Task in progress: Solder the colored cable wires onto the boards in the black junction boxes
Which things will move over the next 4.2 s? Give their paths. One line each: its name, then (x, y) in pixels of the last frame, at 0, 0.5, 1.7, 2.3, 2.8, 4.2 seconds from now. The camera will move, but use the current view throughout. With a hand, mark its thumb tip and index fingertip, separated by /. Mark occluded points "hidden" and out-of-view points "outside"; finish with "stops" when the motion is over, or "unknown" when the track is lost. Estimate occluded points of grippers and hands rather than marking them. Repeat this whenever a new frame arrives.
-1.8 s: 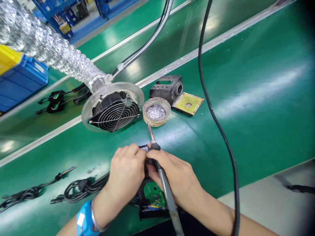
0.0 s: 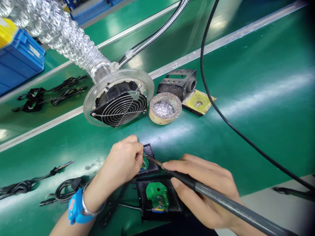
soldering iron: (199, 187) (198, 191) (177, 185) (179, 183) (204, 200) (195, 214)
bundled black cable with colored wires: (74, 187) (75, 187) (66, 200) (67, 198) (70, 191) (70, 191)
black junction box with circuit board: (146, 161) (146, 161) (144, 159) (144, 161) (138, 162) (138, 162)
left hand: (137, 154)/(136, 162) (138, 153)/(137, 161) (138, 154)/(142, 155) (141, 157)/(141, 157) (139, 157)/(143, 158) (139, 157)/(143, 159)
right hand: (177, 175)/(165, 168) (178, 179)/(165, 170) (160, 166)/(152, 159) (162, 165)/(155, 158) (183, 185)/(174, 175) (178, 195)/(167, 185)

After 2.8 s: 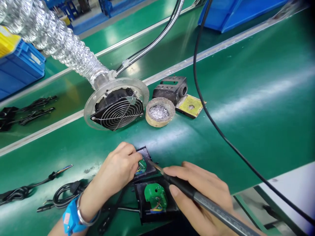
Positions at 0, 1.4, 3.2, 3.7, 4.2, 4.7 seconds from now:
soldering iron: (196, 195) (189, 209) hidden (179, 206) (191, 206) (184, 200)
bundled black cable with colored wires: (71, 191) (71, 191) (45, 227) stops
bundled black cable with colored wires: (19, 193) (19, 193) outside outside hidden hidden
black junction box with circuit board: (156, 197) (156, 197) hidden (142, 201) (146, 199) (146, 199)
left hand: (137, 159)/(141, 160) (137, 159)/(141, 161) (63, 179)/(66, 173) unknown
right hand: (177, 183)/(169, 173) (174, 193)/(163, 184) unknown

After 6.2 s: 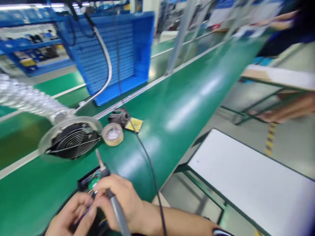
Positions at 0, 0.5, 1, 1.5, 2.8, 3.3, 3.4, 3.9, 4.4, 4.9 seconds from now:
soldering iron: (112, 197) (123, 194) (127, 189) (154, 196) (149, 201) (148, 191) (148, 190) (146, 181) (133, 194) (138, 191)
bundled black cable with colored wires: (90, 205) (38, 233) outside outside outside outside outside outside outside outside
right hand: (100, 200)/(96, 192) (105, 199)/(101, 188) (114, 189)/(108, 180) (143, 198)/(135, 195) (141, 201)/(131, 206) unknown

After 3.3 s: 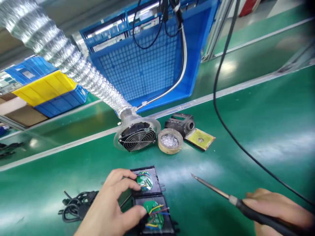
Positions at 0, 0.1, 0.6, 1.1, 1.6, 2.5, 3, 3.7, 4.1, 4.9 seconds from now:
soldering iron: outside outside (225, 224) (192, 223) (206, 227) outside outside outside outside outside
bundled black cable with colored wires: (79, 212) (75, 212) (88, 208) (92, 207) (89, 207) (91, 204) stops
left hand: (139, 209)/(142, 194) (133, 202)/(136, 192) (154, 213)/(156, 206) (151, 202)/(153, 206) (151, 203)/(154, 206) (150, 202)/(155, 205) (149, 203)/(154, 204) (151, 202)/(155, 204) (150, 202)/(154, 204) (148, 203)/(152, 207)

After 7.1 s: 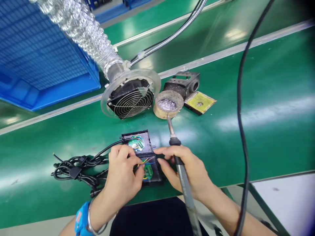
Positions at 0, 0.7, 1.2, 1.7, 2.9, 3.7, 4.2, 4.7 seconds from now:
soldering iron: (181, 172) (169, 172) (170, 174) hidden (205, 191) (195, 190) stops
right hand: (163, 159)/(162, 153) (155, 162)/(151, 163) (160, 163)/(153, 162) unknown

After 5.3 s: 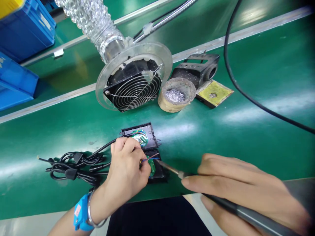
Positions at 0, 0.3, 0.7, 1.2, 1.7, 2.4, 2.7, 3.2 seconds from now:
soldering iron: (234, 208) (288, 158) (217, 177) (185, 168) (165, 163) (180, 186) (188, 189) (228, 222)
bundled black cable with colored wires: (71, 174) (70, 174) (66, 177) (71, 180) (70, 181) (67, 182) (68, 180) (69, 178)
black junction box with circuit board: (151, 167) (151, 167) (151, 167) (150, 170) (150, 174) (148, 171) (149, 168) (148, 168)
left hand: (142, 158)/(145, 161) (143, 158)/(145, 161) (142, 159)/(145, 162) (144, 165)/(143, 163) (148, 164)/(149, 163) (144, 162)/(149, 169) (144, 158)/(146, 161) (144, 157)/(146, 164)
right hand: (202, 183)/(184, 188) (230, 140)/(221, 132) (184, 154)/(184, 149) unknown

